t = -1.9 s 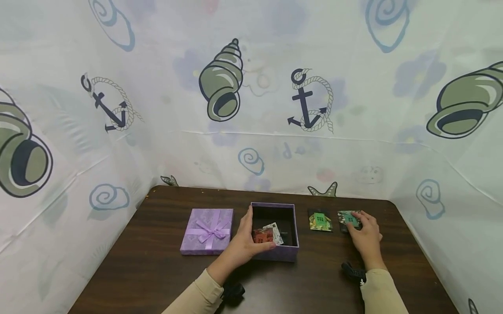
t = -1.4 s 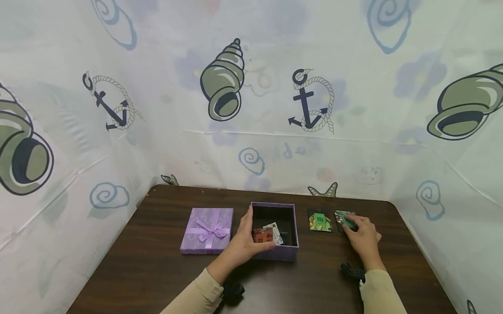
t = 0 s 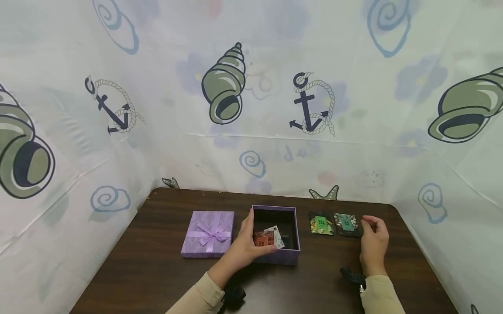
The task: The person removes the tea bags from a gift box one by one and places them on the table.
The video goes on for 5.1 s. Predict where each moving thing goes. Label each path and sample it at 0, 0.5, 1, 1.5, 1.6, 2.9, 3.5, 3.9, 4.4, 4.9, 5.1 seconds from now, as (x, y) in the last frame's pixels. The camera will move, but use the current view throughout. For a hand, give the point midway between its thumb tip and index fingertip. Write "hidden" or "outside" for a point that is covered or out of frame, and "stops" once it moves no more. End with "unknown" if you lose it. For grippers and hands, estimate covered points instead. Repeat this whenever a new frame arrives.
red and black tea bag: (264, 239) (264, 239) (264, 239) (264, 239) (264, 239) (264, 239) (264, 237) (265, 234) (266, 232) stops
right hand: (355, 217) (315, 205) (280, 206) (261, 217) (259, 217) (258, 225) (257, 231) (258, 231) (262, 227) (261, 220) (262, 218)

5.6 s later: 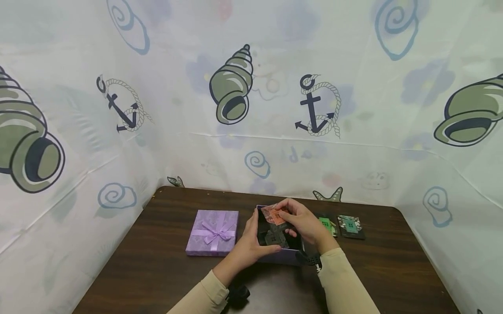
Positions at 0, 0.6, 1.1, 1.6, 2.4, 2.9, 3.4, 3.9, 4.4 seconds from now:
red and black tea bag: (275, 219) (284, 209) (293, 210) (328, 205) (373, 217) (385, 226) (386, 229) (381, 229) (381, 229)
right hand: (271, 210) (280, 210) (291, 211) (327, 205) (371, 217) (382, 225) (383, 224) (376, 228) (374, 230)

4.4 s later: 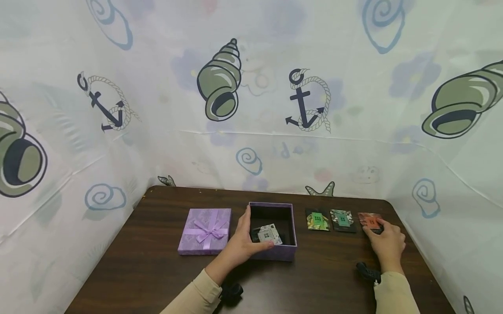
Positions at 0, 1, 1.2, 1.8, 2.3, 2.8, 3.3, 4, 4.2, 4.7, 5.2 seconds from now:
right hand: (365, 223) (369, 221) (376, 221) (386, 218) (379, 201) (314, 196) (269, 206) (257, 216) (256, 216) (254, 220) (253, 222)

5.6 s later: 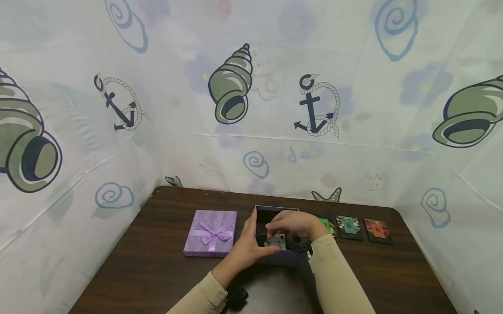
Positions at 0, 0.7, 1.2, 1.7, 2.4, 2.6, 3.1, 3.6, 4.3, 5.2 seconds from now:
white and black tea bag: (273, 241) (274, 240) (275, 236) (274, 235) (274, 233) (276, 233) (291, 230) (324, 228) (333, 248) (330, 251)
right hand: (261, 232) (261, 232) (262, 231) (265, 226) (267, 227) (269, 226) (286, 222) (319, 222) (328, 238) (322, 247)

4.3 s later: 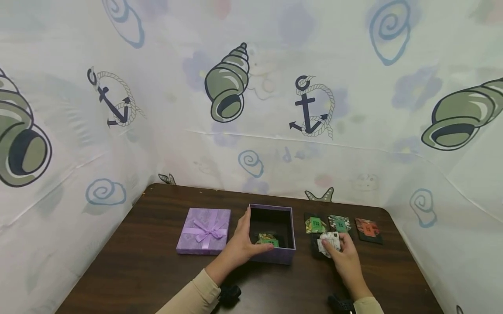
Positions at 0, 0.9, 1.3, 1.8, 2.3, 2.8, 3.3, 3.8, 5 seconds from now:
right hand: (320, 236) (315, 245) (312, 246) (311, 247) (312, 245) (317, 234) (286, 226) (262, 211) (256, 234)

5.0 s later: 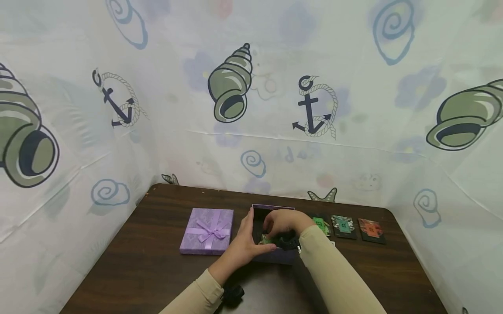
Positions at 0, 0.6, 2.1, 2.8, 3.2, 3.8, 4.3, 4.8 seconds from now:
green and black tea bag: (267, 239) (266, 240) (266, 230) (266, 229) (270, 223) (281, 222) (298, 223) (324, 227)
right hand: (259, 235) (259, 237) (254, 220) (258, 217) (264, 219) (274, 220) (290, 219) (316, 221)

